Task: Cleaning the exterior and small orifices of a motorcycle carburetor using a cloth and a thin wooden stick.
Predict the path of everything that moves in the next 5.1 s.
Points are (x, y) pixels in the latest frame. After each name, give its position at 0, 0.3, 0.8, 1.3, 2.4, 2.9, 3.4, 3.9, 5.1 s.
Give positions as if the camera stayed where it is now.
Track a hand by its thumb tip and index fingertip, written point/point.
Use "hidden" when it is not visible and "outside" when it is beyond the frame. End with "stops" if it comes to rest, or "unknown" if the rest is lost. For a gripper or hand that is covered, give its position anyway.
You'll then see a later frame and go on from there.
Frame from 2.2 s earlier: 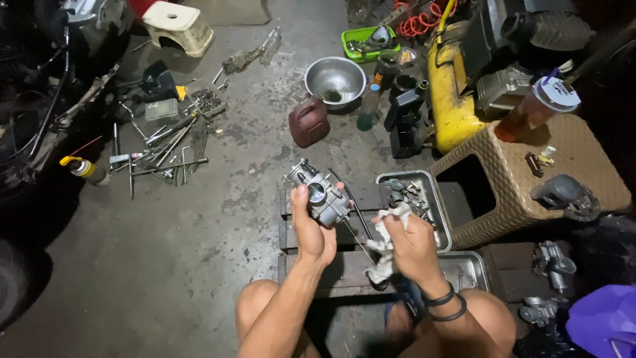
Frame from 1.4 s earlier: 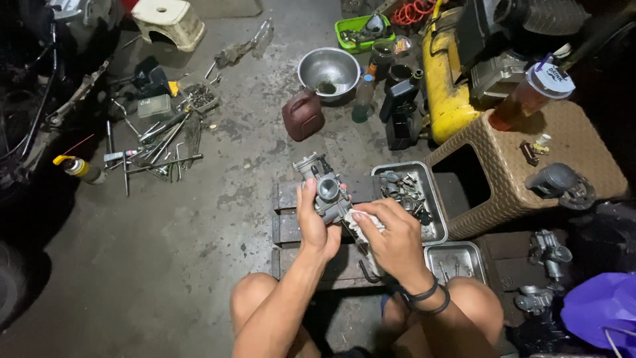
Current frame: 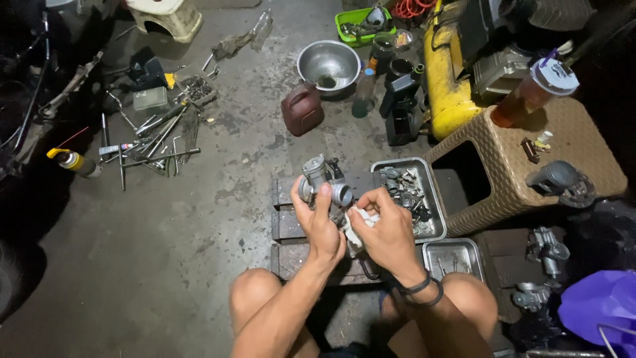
silver motorcycle carburetor: (326, 189) (330, 188) (329, 186) (327, 185) (323, 183) (325, 183) (325, 183) (340, 191) (345, 190)
white cloth: (358, 227) (361, 229) (360, 227) (379, 228) (355, 230) (356, 226) (355, 235) (350, 209) (369, 221)
left hand: (326, 185)/(307, 178) (332, 185)/(315, 177) (327, 183)/(311, 176) (301, 174)/(327, 173) (307, 182)/(305, 178) (310, 184)/(306, 176) (311, 183)/(309, 176) (326, 184)/(321, 176) (341, 188)/(329, 180)
right hand: (353, 212)/(361, 207) (356, 215)/(368, 209) (353, 212)/(364, 211) (387, 208)/(390, 197) (348, 208)/(345, 206) (346, 212)/(346, 211) (347, 212)/(349, 211) (353, 207)/(351, 204) (363, 206)/(364, 198)

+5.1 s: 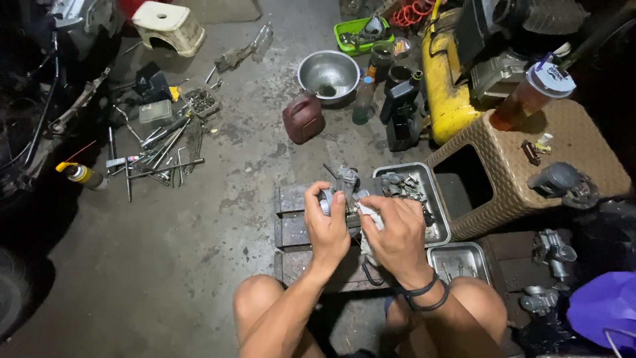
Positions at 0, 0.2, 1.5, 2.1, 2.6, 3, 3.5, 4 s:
silver motorcycle carburetor: (344, 197) (345, 197) (350, 201) (353, 207) (356, 206) (358, 212) (361, 218) (359, 221)
white cloth: (369, 227) (368, 228) (376, 226) (385, 217) (382, 221) (385, 223) (398, 242) (416, 248)
left hand: (340, 195)/(329, 186) (339, 194)/(329, 187) (335, 194)/(328, 188) (340, 200)/(332, 193) (346, 200)/(341, 192) (340, 197)/(341, 192) (348, 207)/(349, 200) (342, 209)/(346, 199)
right hand: (362, 212)/(363, 204) (360, 214)/(362, 207) (376, 203)/(381, 205) (373, 204)/(372, 202) (372, 200)/(374, 195) (387, 195)/(394, 194) (386, 210)/(385, 206) (408, 208)/(417, 204)

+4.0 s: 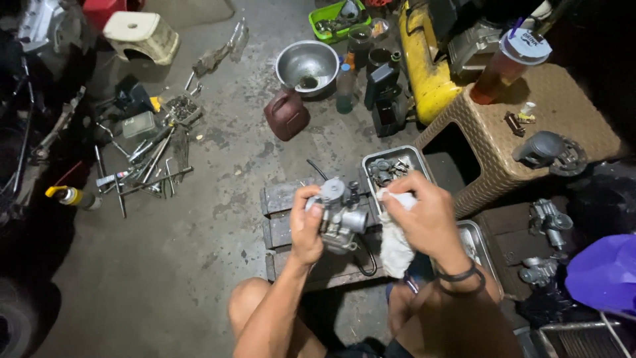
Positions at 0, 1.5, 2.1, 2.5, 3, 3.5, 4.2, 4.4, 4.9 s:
silver motorcycle carburetor: (338, 216) (337, 232) (307, 203) (314, 204) (301, 194) (320, 198) (321, 196) (320, 199) (335, 200)
white cloth: (396, 237) (383, 215) (346, 233) (346, 226) (367, 224) (350, 193) (344, 187) (346, 190) (360, 195)
left hand: (318, 205)/(323, 194) (312, 201)/(354, 211) (274, 191)/(322, 190) (276, 190)/(314, 179) (267, 192)/(279, 174) (349, 217)/(304, 183) (346, 211)/(309, 182) (347, 213)/(310, 182) (353, 216)/(327, 185)
right hand: (384, 197)/(393, 192) (391, 191)/(396, 176) (344, 217)/(342, 202) (315, 242)/(333, 203) (406, 196)/(401, 190) (347, 218)/(355, 194) (350, 202)/(337, 189) (350, 202)/(340, 187) (353, 207)/(352, 186)

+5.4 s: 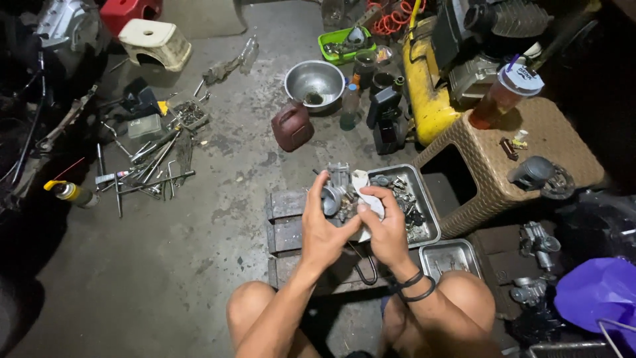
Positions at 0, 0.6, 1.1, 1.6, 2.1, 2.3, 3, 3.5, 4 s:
silver motorcycle carburetor: (340, 197) (332, 196) (320, 196) (323, 198) (330, 212) (325, 215) (298, 205) (261, 201) (261, 198)
white cloth: (368, 202) (360, 203) (346, 203) (350, 198) (369, 227) (363, 233) (331, 237) (301, 227) (296, 225)
thin wooden stick: hidden hidden hidden hidden hidden hidden hidden (323, 210) (335, 218)
left hand: (361, 217)/(323, 171) (325, 197)/(317, 176) (331, 202)/(309, 185) (331, 203)/(312, 188) (302, 212)/(309, 189) (294, 216)/(302, 193) (268, 201)/(282, 186) (224, 199)/(246, 181) (230, 196)/(244, 182)
right hand: (363, 206)/(365, 188) (340, 224)/(354, 198) (354, 227)/(337, 215) (347, 223)/(335, 219) (387, 212)/(389, 201) (378, 217)/(378, 207) (326, 209)/(323, 204) (318, 216)/(326, 214) (326, 189)/(323, 181)

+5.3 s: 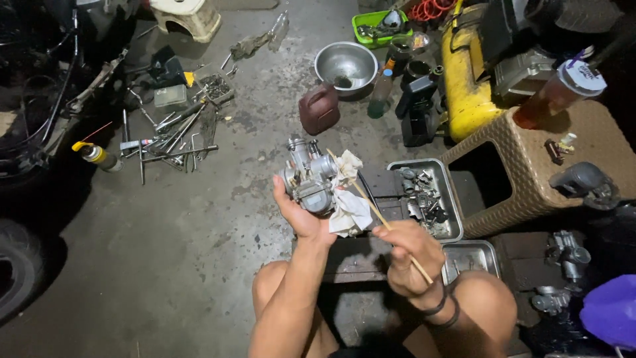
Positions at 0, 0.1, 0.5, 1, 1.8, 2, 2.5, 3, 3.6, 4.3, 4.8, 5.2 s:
silver motorcycle carburetor: (309, 177) (304, 177) (297, 175) (355, 192) (382, 207) (372, 204) (353, 198) stops
white cloth: (349, 202) (345, 201) (337, 196) (376, 235) (396, 260) (389, 254) (371, 246) (370, 239) stops
thin wooden stick: (380, 216) (376, 232) (392, 247) (468, 252) (536, 246) (510, 243) (473, 259) (471, 228) (465, 235) (466, 235) stops
left hand: (277, 177)/(308, 156) (273, 177)/(304, 160) (265, 178)/(291, 156) (327, 189)/(339, 171) (356, 192)/(365, 176) (346, 190)/(355, 175) (332, 188)/(335, 173) (334, 191)/(334, 176) stops
right hand: (399, 253)/(382, 240) (387, 259)/(373, 246) (416, 279)/(392, 270) (396, 226)/(387, 223) (430, 185)/(436, 188) (428, 172)/(436, 182) (377, 207)/(386, 208) (374, 205)/(378, 207) (369, 205)/(376, 211) stops

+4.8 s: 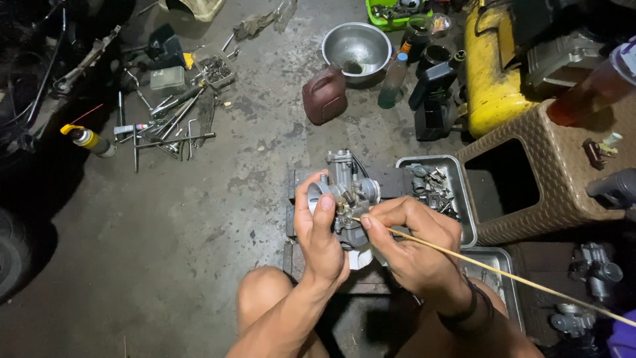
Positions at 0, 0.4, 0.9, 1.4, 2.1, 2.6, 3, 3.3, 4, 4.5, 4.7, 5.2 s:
white cloth: (362, 259) (362, 259) (364, 259) (366, 261) (365, 261) (367, 263) (376, 263) stops
thin wooden stick: (494, 271) (498, 268) (499, 271) (503, 266) (502, 273) (508, 269) (507, 258) (504, 262) (510, 267) (511, 265) (507, 265) (510, 283)
right hand: (368, 218)/(374, 224) (366, 220)/(373, 227) (368, 220)/(373, 226) (370, 218)/(379, 227) (368, 218)/(376, 225) (369, 222)/(378, 230) (380, 218)/(386, 229) (374, 217)/(381, 227) (376, 221)/(387, 231) (379, 219)/(388, 230) (377, 222)/(384, 231) (377, 222)/(390, 235)

